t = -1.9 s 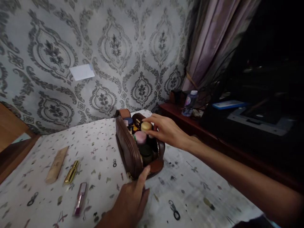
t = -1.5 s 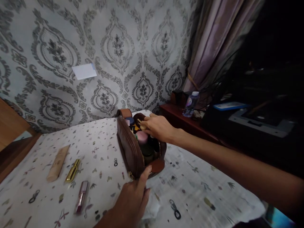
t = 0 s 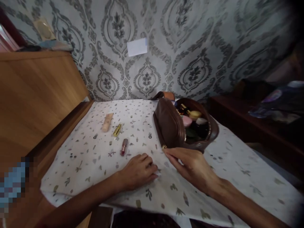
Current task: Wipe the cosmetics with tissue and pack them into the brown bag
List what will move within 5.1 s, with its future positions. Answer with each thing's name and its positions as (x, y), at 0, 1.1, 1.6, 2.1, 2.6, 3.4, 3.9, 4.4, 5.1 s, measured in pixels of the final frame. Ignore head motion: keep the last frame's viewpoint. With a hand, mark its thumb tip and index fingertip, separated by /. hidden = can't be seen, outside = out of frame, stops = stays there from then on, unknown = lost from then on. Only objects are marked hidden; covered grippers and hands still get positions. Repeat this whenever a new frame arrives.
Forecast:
pink lip gloss tube: (124, 147) (136, 148) (137, 149) (137, 143) (145, 136) (146, 137) (142, 136) (144, 138) (141, 137)
white tissue: hidden (135, 136) (136, 135) (135, 141) (141, 146) (139, 138) (132, 134) (140, 136) (131, 134)
left hand: (157, 175)/(155, 168) (138, 135)/(140, 133) (142, 133)/(140, 135) (136, 128)/(139, 136) (146, 136)/(147, 140) (143, 141)/(144, 139) (131, 128)/(132, 127) (139, 136)/(140, 138) (134, 133)/(134, 134)
right hand: (168, 152)/(161, 152) (134, 153)/(131, 146) (136, 155)/(139, 154) (138, 150)/(137, 148) (143, 141)/(144, 143) (147, 136)/(146, 135) (144, 139)/(147, 138) (145, 139)/(147, 139) (144, 139)/(144, 137)

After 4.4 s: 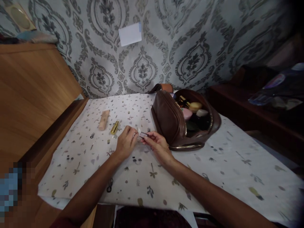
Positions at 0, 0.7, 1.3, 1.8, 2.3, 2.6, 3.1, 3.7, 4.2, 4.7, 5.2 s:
pink lip gloss tube: (143, 135) (139, 134) (141, 136) (139, 136) (140, 139) (139, 138) (141, 139) (139, 139) (138, 140) (140, 140) (145, 140)
white tissue: (138, 134) (129, 132) (136, 138) (129, 134) (133, 137) (130, 134) (135, 138) (129, 135) (129, 136) (135, 138) (128, 136)
left hand: (137, 133)/(138, 135) (131, 131)/(132, 131) (139, 135)/(139, 138) (132, 132)/(133, 134) (135, 135)/(136, 137) (131, 134)/(133, 136) (137, 136)/(138, 139) (132, 134)/(133, 136) (131, 136)/(132, 138) (136, 135)/(137, 137) (134, 134)/(135, 137)
right hand: (144, 136)/(146, 135) (143, 137)/(142, 134) (140, 141)/(141, 136) (142, 142)/(143, 133) (142, 143)/(141, 137) (141, 139)/(141, 137) (141, 142)/(141, 132) (140, 141)/(141, 139) (140, 144)/(140, 137) (139, 143)/(140, 134) (151, 141)/(151, 137)

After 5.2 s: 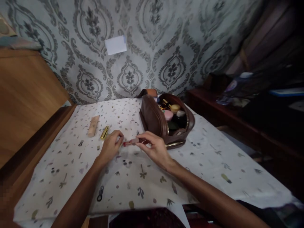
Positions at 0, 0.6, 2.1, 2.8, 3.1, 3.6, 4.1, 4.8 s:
pink lip gloss tube: (133, 142) (184, 122) hidden hidden hidden hidden hidden hidden
shiny gold cosmetic tube: (105, 133) (105, 133) (123, 132) (133, 153) (126, 153) (129, 149) stops
white tissue: (118, 139) hidden (119, 142) (125, 149) (119, 156) (126, 156) (121, 151) (125, 148)
left hand: (123, 137)/(124, 140) (175, 153)/(176, 138) (123, 136)/(122, 136) (129, 139)/(124, 146) (127, 140)/(124, 143) (133, 142)/(131, 147) (125, 138)/(124, 141) (128, 144)/(128, 147)
right hand: (138, 142)/(137, 138) (185, 120)/(184, 120) (137, 151)/(131, 143) (128, 156)/(136, 158) (129, 161)/(128, 154) (129, 155)/(128, 150) (131, 149)/(130, 144) (131, 146)/(132, 150)

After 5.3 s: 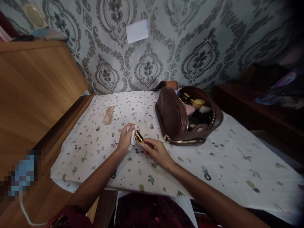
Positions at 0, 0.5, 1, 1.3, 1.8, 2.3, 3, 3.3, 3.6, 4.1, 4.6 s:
shiny gold cosmetic tube: (139, 137) (142, 133) (142, 141) (144, 141) (223, 72) (204, 83) (187, 97) (187, 96) (189, 94) (187, 96) (187, 96)
beige cream tube: (109, 115) (109, 115) (109, 115) (109, 115) (109, 115) (109, 115) (109, 115) (109, 115) (109, 115) (108, 113) (120, 126)
white tissue: (133, 137) (144, 141) (134, 142) (136, 148) (138, 143) (140, 149) (148, 154) (147, 155) (147, 153) (112, 118) (124, 136)
left hand: (135, 123)/(137, 129) (146, 135)/(145, 126) (139, 127)/(135, 132) (145, 132)/(143, 134) (143, 130)/(143, 133) (148, 136)/(148, 140) (155, 146)/(155, 151) (155, 147)/(155, 151) (153, 145)/(154, 149) (113, 118)/(114, 115) (123, 135)/(121, 129)
right hand: (140, 143)/(141, 148) (143, 139)/(144, 148) (141, 149)/(145, 148) (147, 150)/(147, 149) (219, 80)/(222, 73) (190, 87)/(192, 86) (191, 102)/(184, 101) (191, 100)/(182, 97) (194, 92)/(189, 94) (178, 124)/(170, 122) (140, 137)/(134, 133)

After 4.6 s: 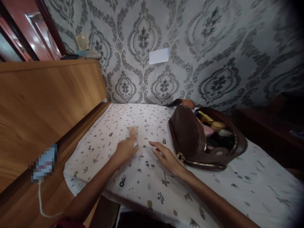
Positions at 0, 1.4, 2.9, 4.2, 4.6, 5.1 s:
beige cream tube: (133, 135) (129, 149) (143, 154) (147, 153) (139, 149) (148, 152)
white tissue: (135, 144) (156, 156) (130, 146) (132, 144) (155, 160) (133, 144)
left hand: (136, 143)/(134, 137) (161, 157)/(152, 145) (131, 140)/(130, 143) (133, 139)/(132, 142) (158, 154)/(153, 152) (134, 137)/(132, 142)

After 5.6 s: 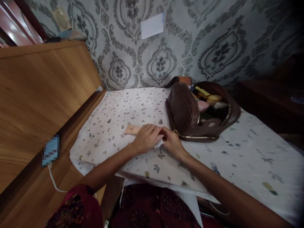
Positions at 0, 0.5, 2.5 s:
beige cream tube: (135, 130) (146, 132) (146, 134)
white tissue: (159, 142) (132, 132) (135, 130)
left hand: (159, 132)/(157, 131) (133, 126)/(133, 126) (137, 125)/(133, 127)
right hand: (154, 138)/(155, 134) (154, 138)/(154, 131) (154, 132)/(155, 134)

